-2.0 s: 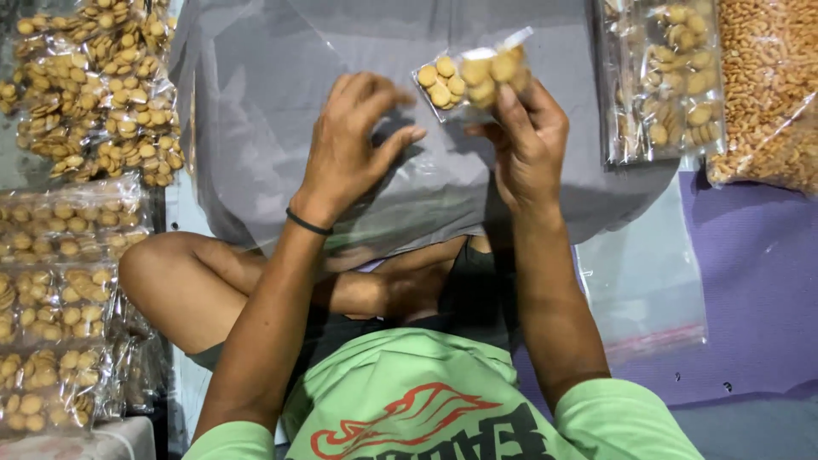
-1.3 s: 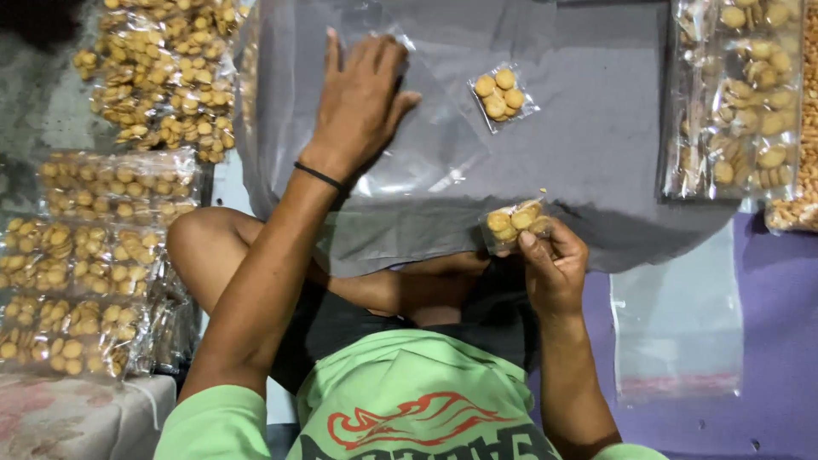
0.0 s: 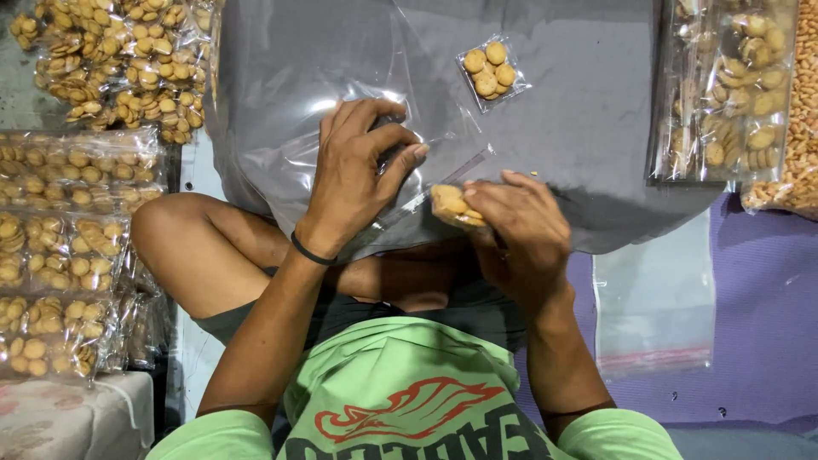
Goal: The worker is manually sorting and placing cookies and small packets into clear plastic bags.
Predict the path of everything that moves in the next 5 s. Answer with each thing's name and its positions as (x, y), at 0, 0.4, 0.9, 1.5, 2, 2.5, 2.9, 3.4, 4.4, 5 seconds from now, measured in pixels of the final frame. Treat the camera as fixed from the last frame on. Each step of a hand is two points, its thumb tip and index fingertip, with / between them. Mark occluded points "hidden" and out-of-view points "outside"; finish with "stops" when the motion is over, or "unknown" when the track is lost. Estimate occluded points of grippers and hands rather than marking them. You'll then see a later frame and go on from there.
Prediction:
small clear packet of cookies: (455, 204) (438, 173) (431, 154) (400, 140) (386, 118) (364, 97) (376, 123) (331, 73) outside outside
large clear plastic bag: (358, 121) (350, 116) (339, 116) (321, 132) (310, 126) (293, 116) (302, 124) (289, 121) (299, 130) (303, 129)
left hand: (426, 151)/(418, 150) (428, 152)/(419, 154) (434, 157)/(424, 159) (398, 223)/(380, 184) (393, 175)/(394, 157) (345, 243)/(300, 219) (384, 258)/(391, 260) (388, 257)/(391, 263) (399, 271)/(404, 276) (383, 302)/(390, 268)
right hand: (460, 224)/(461, 195) (452, 186)/(438, 173) (439, 175)/(426, 167) (409, 195)/(400, 156) (396, 189)/(389, 150) (380, 184)/(367, 130) (385, 205)/(380, 149) (339, 152)/(335, 92) (293, 71)/(274, 12) (293, 73)/(279, 10)

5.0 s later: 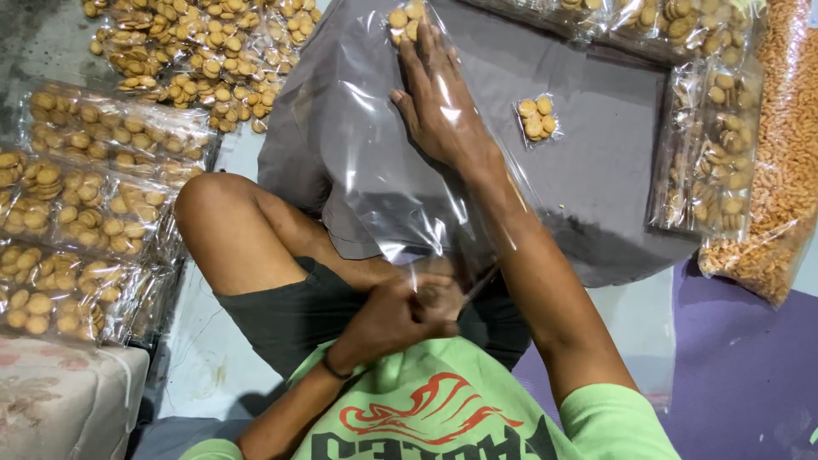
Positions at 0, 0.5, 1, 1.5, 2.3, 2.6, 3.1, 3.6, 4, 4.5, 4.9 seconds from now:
small clear packet of cookies: (408, 22) (425, 25) (426, 18) (433, 20) (434, 11) (442, 33) stops
small clear packet of cookies: (537, 119) (537, 119) (537, 119) (537, 119) (537, 119) (537, 119) (537, 119) (529, 136) (561, 151) (485, 188) (481, 189)
large clear plastic bag: (415, 147) (419, 156) (428, 161) (434, 164) (433, 163) (431, 168) (429, 172) (450, 169) stops
left hand: (442, 320)/(446, 289) (407, 171)/(376, 111) (404, 170)/(371, 116) (431, 80)/(413, 23) (435, 86)/(421, 25) (437, 93)/(423, 30) (420, 105)/(426, 38) (448, 192)/(452, 129) (506, 228)/(501, 173) (499, 201)/(492, 188) (492, 198)/(484, 194)
right hand: (394, 93)/(403, 38) (405, 98)/(410, 58) (406, 100)/(417, 46) (413, 103)/(419, 52) (414, 96)/(419, 42) (434, 160)/(447, 102) (599, 283)/(604, 254) (541, 144)/(566, 122) (562, 168)/(602, 125) (518, 223)/(563, 160) (513, 206)/(530, 179)

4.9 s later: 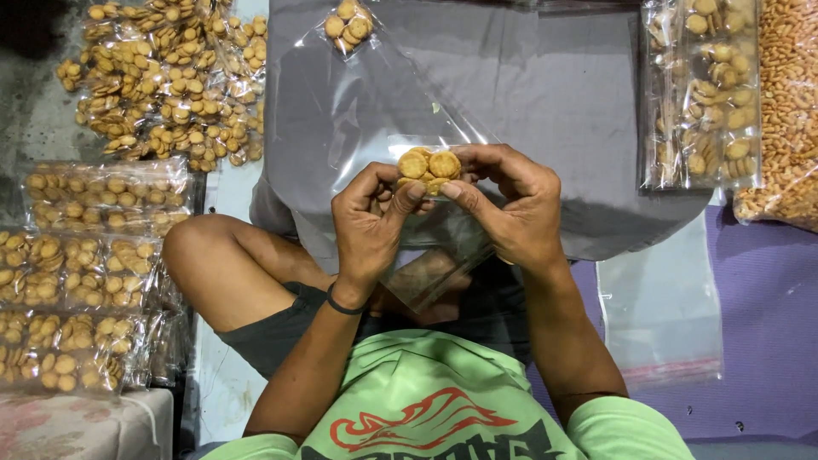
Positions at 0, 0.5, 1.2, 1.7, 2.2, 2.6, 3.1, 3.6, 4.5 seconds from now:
small clear packet of cookies: (428, 171) (425, 171) (413, 178) (425, 177) (424, 177) (450, 184) (604, 219) (507, 251) (411, 180)
left hand: (420, 181)/(417, 178) (419, 186)/(399, 187) (412, 187)/(405, 162) (416, 194)/(403, 148) (420, 192)/(409, 157) (446, 198)/(434, 164) (489, 239)/(478, 215) (498, 225)/(488, 224) (500, 223)/(487, 223)
right hand: (440, 186)/(450, 154) (442, 188)/(453, 132) (479, 176)/(447, 153) (426, 185)/(431, 157) (423, 195)/(430, 164) (459, 195)/(461, 182) (605, 221)/(603, 214) (509, 258)/(510, 239) (419, 207)/(414, 198)

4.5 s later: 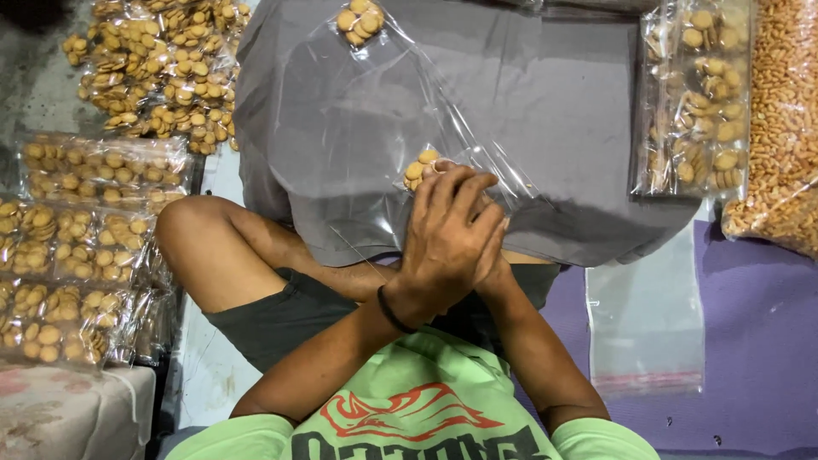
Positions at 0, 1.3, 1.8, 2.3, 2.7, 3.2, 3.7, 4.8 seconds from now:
small clear packet of cookies: (423, 170) (337, 81) (316, 45) (312, 32) (351, 52) (385, 46) (377, 21) (377, 21)
large clear plastic bag: (390, 153) (388, 155) (387, 155) (389, 151) (411, 172) (439, 169) (447, 160) (448, 161)
left hand: (507, 217)/(495, 216) (422, 283)/(423, 290) (415, 283)/(415, 288) (420, 284)/(421, 287) (461, 314)/(461, 314) (391, 129)/(368, 63) (392, 132)/(363, 64) (386, 129)/(362, 62)
right hand: (429, 197)/(424, 189) (350, 144)/(341, 96) (333, 109)/(321, 62) (329, 95)/(315, 49) (367, 112)/(356, 66) (402, 117)/(384, 67) (403, 107)/(412, 42) (617, 159)/(625, 135)

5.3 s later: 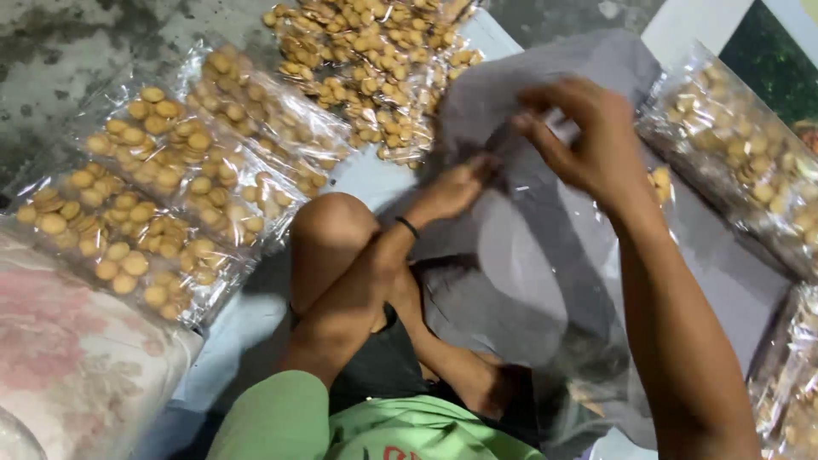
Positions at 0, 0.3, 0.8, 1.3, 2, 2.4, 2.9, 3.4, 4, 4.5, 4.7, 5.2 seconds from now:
pair of small cookie packets: hidden hidden hidden hidden hidden (420, 84) (423, 82) (432, 104) (421, 102) (411, 65) (463, 58) (706, 250)
left hand: (479, 179)/(482, 181) (515, 197)/(531, 191) (508, 215)/(517, 202) (508, 191)/(526, 184) (513, 208)/(519, 194) (514, 208)/(519, 193) (510, 199)/(524, 186) (510, 194)/(526, 184) (507, 199)/(520, 190) (506, 193)/(518, 184) (477, 183)/(492, 182) (440, 162)/(445, 151)
right hand: (523, 127)/(524, 101) (453, 69)/(442, 44) (448, 64)/(441, 66) (434, 77)/(428, 71) (426, 94)/(418, 56) (425, 94)/(405, 73) (428, 78)/(426, 69) (452, 91)/(453, 84) (417, 94)/(421, 84) (419, 45)/(408, 39) (492, 46)/(488, 36) (743, 258)/(742, 243)

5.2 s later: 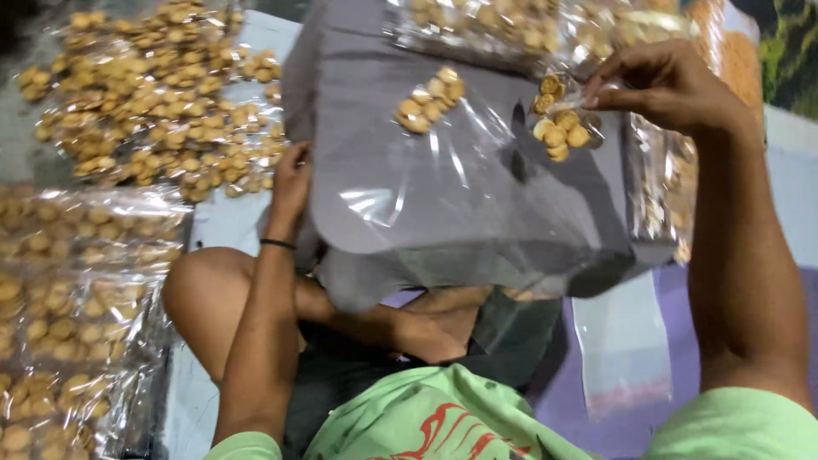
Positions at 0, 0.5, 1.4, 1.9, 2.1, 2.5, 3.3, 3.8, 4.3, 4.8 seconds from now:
pair of small cookie packets: (559, 119) (569, 149) (571, 138) stops
small clear packet of cookies: hidden (250, 161) (525, 234) (465, 205) (465, 205) (464, 202) (468, 177) (469, 173) (460, 184) (463, 201)
left hand: (314, 159)/(316, 145) (244, 158)/(247, 150) (530, 253)/(525, 188) (470, 195)/(471, 181) (468, 192)/(471, 183) (466, 184)/(472, 184) (464, 184)/(465, 181) (462, 189)/(458, 174) (447, 188)/(426, 151) (473, 202)/(477, 173)
right hand: (595, 107)/(587, 94) (610, 140)/(608, 126) (555, 214)/(557, 174) (488, 208)/(486, 180) (487, 191)/(483, 189) (478, 195)/(476, 189) (478, 199)/(481, 188) (491, 193)/(487, 187) (477, 201)/(489, 187) (472, 218)/(473, 197)

